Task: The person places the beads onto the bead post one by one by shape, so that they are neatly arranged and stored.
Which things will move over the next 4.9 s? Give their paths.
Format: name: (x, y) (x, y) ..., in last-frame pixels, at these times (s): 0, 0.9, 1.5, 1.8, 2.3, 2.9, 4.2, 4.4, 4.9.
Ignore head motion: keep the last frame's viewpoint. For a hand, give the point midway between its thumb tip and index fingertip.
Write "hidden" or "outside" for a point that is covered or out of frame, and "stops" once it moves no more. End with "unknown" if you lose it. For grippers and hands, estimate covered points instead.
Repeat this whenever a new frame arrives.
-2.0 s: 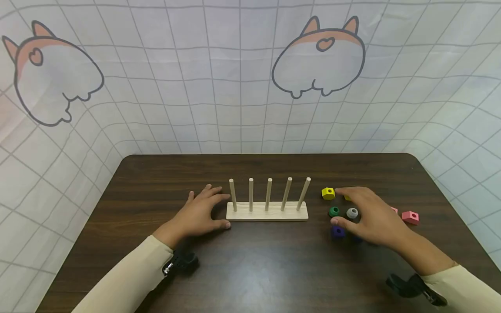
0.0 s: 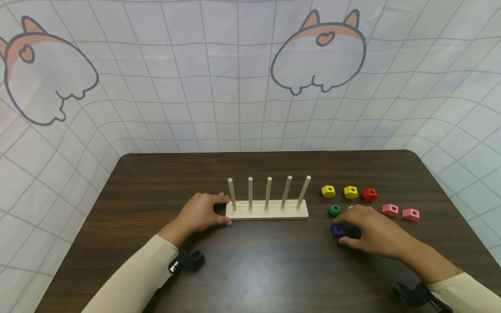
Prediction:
purple cube bead: (338, 230) (335, 220) (329, 190) (327, 184) (318, 173) (307, 167) (273, 169) (269, 169) (256, 169)
right hand: (332, 230) (330, 218) (327, 193) (324, 186) (315, 176) (305, 169) (272, 170) (268, 171) (255, 171)

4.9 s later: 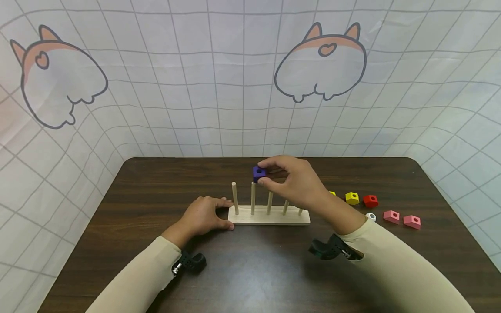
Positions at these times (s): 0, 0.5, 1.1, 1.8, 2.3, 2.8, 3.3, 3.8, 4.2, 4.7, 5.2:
purple cube bead: (259, 174) (251, 175) (240, 176) (234, 179) (233, 185) (234, 188) (234, 191) (235, 197) (236, 200) (236, 206) (237, 210)
right hand: (258, 175) (251, 177) (240, 176) (235, 177) (235, 182) (235, 186) (237, 187) (237, 193) (238, 197) (239, 202) (240, 206)

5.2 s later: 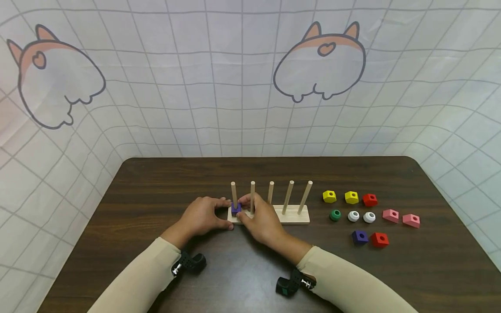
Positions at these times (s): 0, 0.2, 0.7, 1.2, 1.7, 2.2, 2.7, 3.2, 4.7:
purple cube bead: (360, 237) (360, 237) (360, 237) (360, 237) (360, 237) (360, 237) (360, 237) (361, 237) (337, 212)
right hand: (239, 205) (239, 206) (246, 204) (265, 213) (303, 214) (335, 215) (348, 225) (353, 231) (333, 211)

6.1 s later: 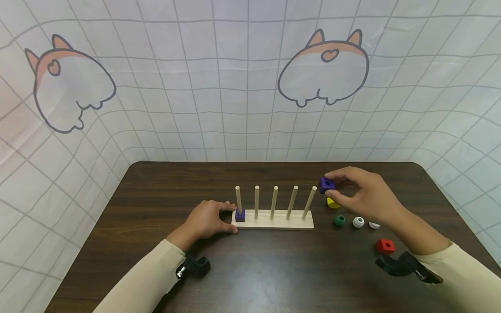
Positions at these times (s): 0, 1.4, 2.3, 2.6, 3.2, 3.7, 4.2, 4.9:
purple cube bead: (327, 185) (289, 178) (270, 180) (263, 181) (251, 182) (242, 182) (238, 184) (238, 189)
right hand: (324, 187) (287, 179) (268, 181) (261, 181) (249, 181) (241, 182) (236, 184) (238, 187)

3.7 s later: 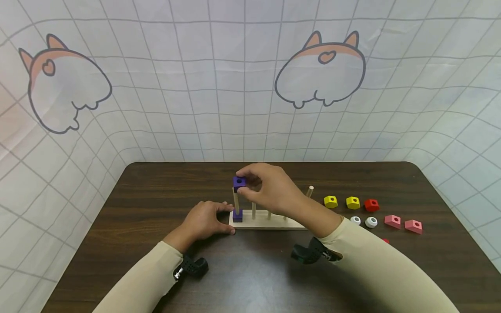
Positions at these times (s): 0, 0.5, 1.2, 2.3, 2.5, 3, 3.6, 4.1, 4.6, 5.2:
purple cube bead: (240, 183) (235, 185) (235, 190) (236, 202) (236, 205) (237, 210) stops
right hand: (238, 183) (233, 185) (235, 188) (238, 197) (238, 200) (239, 206) (240, 206) (250, 203) (270, 213) (307, 216)

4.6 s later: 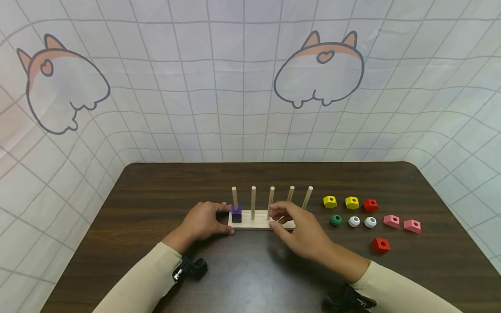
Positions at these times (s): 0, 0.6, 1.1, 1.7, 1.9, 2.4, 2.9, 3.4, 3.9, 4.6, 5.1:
red cube bead: (380, 245) (380, 245) (380, 245) (380, 245) (380, 245) (380, 245) (380, 247) (372, 241) (358, 226) (346, 208) (341, 198)
right hand: (269, 214) (306, 216) (338, 212) (358, 223) (363, 227) (366, 239) (368, 244) (363, 238) (351, 225) (339, 207) (335, 198)

